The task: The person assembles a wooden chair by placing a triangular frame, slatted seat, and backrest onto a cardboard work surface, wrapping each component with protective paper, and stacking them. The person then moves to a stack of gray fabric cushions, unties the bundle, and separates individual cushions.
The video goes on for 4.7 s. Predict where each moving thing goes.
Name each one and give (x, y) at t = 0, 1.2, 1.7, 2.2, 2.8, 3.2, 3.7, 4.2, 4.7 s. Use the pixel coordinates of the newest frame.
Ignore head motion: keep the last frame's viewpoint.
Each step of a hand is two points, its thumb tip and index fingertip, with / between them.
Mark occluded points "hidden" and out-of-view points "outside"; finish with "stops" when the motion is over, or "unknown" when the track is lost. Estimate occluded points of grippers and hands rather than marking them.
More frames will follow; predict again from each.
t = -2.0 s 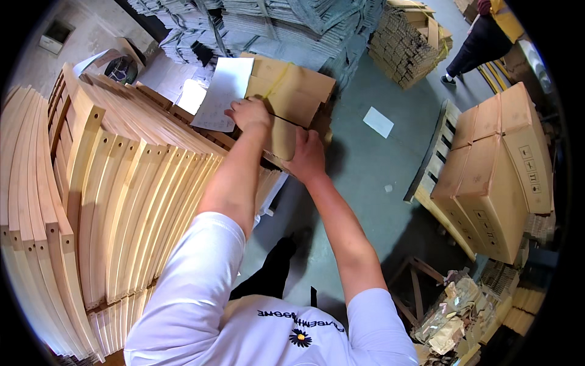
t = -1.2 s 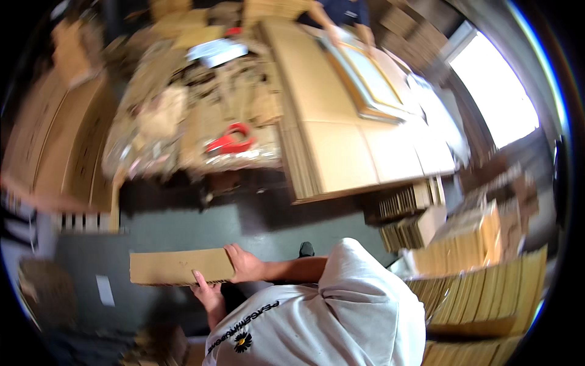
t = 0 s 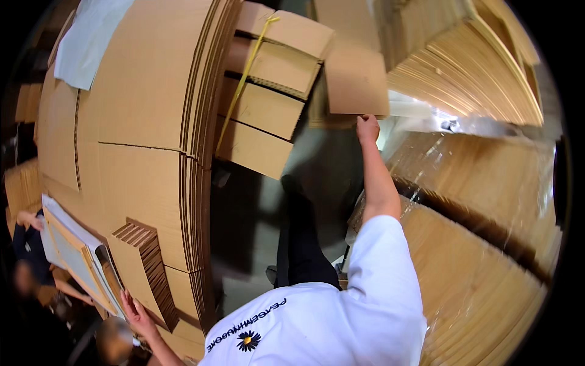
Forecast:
long honeycomb cardboard strip: hidden (358, 305) (357, 296) (350, 303) (117, 327) (85, 335) (120, 325) (133, 320) (133, 317)
white wrapping sheet: (91, 37) (91, 37) (91, 37) (91, 37) (91, 37) (91, 37) (61, 46) (45, 60) (44, 73)
left hand: (134, 300)/(125, 290) (154, 272)/(122, 264) unknown
right hand: (357, 115)/(362, 116) (316, 275)/(315, 274) (359, 297)/(355, 305) (347, 303)/(341, 301) (204, 335)/(186, 319) (109, 99)/(107, 75) (106, 66)/(118, 56) (74, 51)/(86, 41) (87, 67)/(92, 62)

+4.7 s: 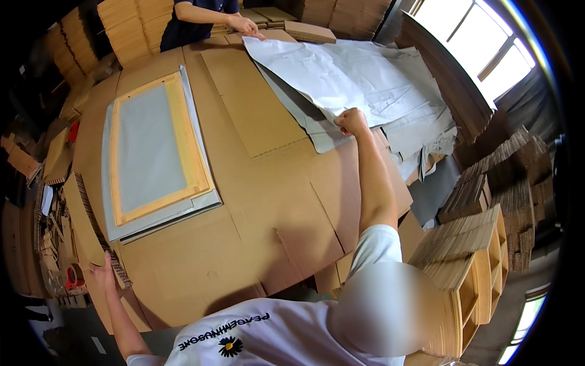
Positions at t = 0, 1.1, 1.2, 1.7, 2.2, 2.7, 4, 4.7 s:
long honeycomb cardboard strip: (90, 231) (110, 198) (110, 198) (110, 198) (87, 231) (78, 196) (97, 174) (100, 183)
white wrapping sheet: (334, 78) (330, 92) (329, 96) (315, 79) (234, 85) (182, 120) (201, 149) (207, 156)
left hand: (106, 254)/(88, 258) (292, 116)/(293, 117) (301, 107)/(305, 114) (308, 89)/(307, 90) (100, 237)/(79, 236) (73, 205)/(83, 195) (101, 191)/(107, 187) (101, 191)/(107, 188)
right hand: (336, 122)/(339, 125) (323, 134)/(333, 138) (321, 138)/(330, 140) (320, 134)/(328, 99) (223, 162)/(219, 160) (168, 188)/(148, 181) (162, 214)/(151, 200) (157, 211)/(156, 202)

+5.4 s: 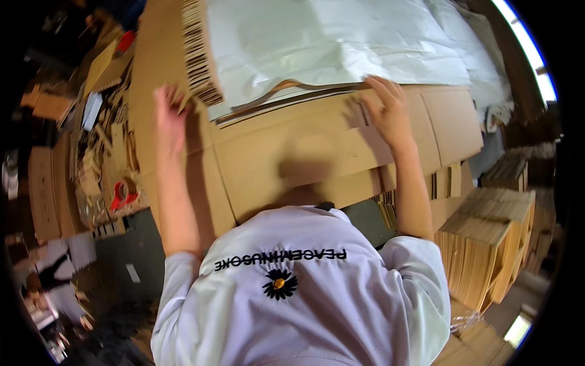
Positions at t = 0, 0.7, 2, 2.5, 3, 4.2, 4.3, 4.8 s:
white wrapping sheet: (324, 44) (324, 44) (324, 44) (324, 44) (324, 44) (359, 29) (354, 24) (377, 19)
short honeycomb cardboard block: hidden (389, 185) (285, 100) (276, 97) (267, 96) (257, 114) (259, 115) (297, 102)
left hand: (162, 93)/(172, 87) (305, 170)/(319, 133) (226, 132)/(209, 117) (221, 125)/(199, 121) (221, 125)/(203, 135) (216, 138)/(200, 151) (219, 138)/(202, 148) (238, 126)/(210, 94)
right hand: (367, 98)/(371, 83) (397, 199)/(395, 203) (360, 101)/(364, 82) (339, 89)/(349, 75) (286, 116)/(295, 116) (435, 59)/(432, 60) (448, 54)/(445, 58) outside

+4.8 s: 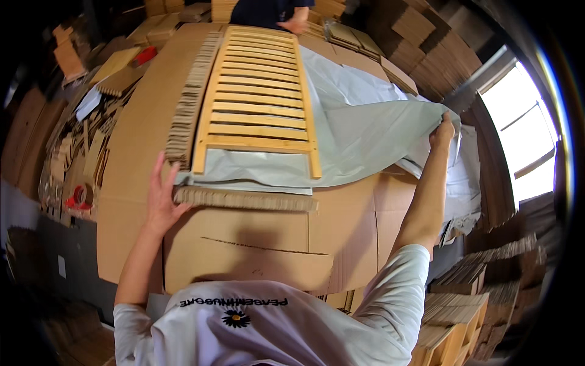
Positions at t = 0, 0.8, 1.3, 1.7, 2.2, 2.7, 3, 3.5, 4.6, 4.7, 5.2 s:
white wrapping sheet: (356, 128) (256, 26) (231, 120) (231, 120) (209, 71) (178, 78) (181, 99) (168, 88) stops
short honeycomb cardboard block: (247, 199) (224, 190) (271, 193) (274, 190) (282, 191) (231, 190) (239, 188) (235, 199) hidden hidden hidden
left hand: (190, 201)/(175, 165) (205, 193)/(188, 177) (205, 191)/(190, 166) (196, 194)/(187, 171) (209, 195)/(193, 168) (206, 190)/(183, 164) (199, 190)/(177, 171) (198, 190)/(171, 167) unknown
right hand: (443, 108)/(435, 107) (154, 86)/(151, 67) (316, 143)/(317, 148) (285, 98)/(290, 88) (109, 35)/(127, 28) (180, 161)/(189, 126) (110, 230)/(96, 209) (279, 202)/(311, 176) (125, 228)/(121, 198) unknown

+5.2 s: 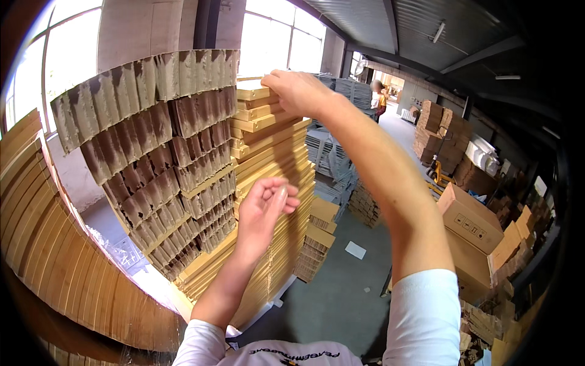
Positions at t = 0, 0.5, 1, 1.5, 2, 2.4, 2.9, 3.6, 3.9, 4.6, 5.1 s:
slatted wooden seat panel: (261, 89) (354, 97) hidden hidden hidden hidden hidden hidden hidden hidden hidden
left hand: (285, 188)/(289, 179) (339, 101)/(340, 91) (502, 317)/(516, 290) unknown
right hand: (283, 97)/(272, 83) (419, 133)/(420, 126) unknown

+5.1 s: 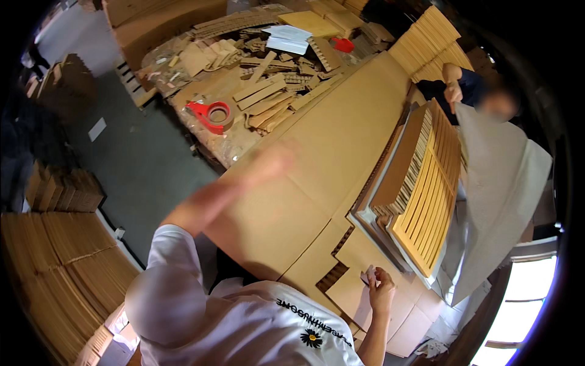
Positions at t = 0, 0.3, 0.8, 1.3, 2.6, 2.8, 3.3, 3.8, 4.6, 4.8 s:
brown paper packet: hidden hidden (266, 82) (410, 252) (396, 251) (397, 245) hidden hidden hidden hidden
white wrapping sheet: (498, 192) (498, 192) (446, 202) (418, 185) stops
left hand: (295, 163)/(299, 155) (261, 115)/(258, 114) (254, 87)/(250, 90) (395, 248)/(390, 249) (397, 227)/(386, 230) (392, 239)/(383, 238) (379, 206)/(380, 207) (386, 201)/(384, 204) (419, 272)/(411, 271) (453, 290)/(449, 280)
right hand: (370, 277)/(374, 272) (390, 279)/(387, 282) (418, 258)/(425, 247) (426, 292)/(440, 284) (400, 242)/(395, 245) (403, 239)/(400, 241) (394, 300)/(389, 297) outside outside outside

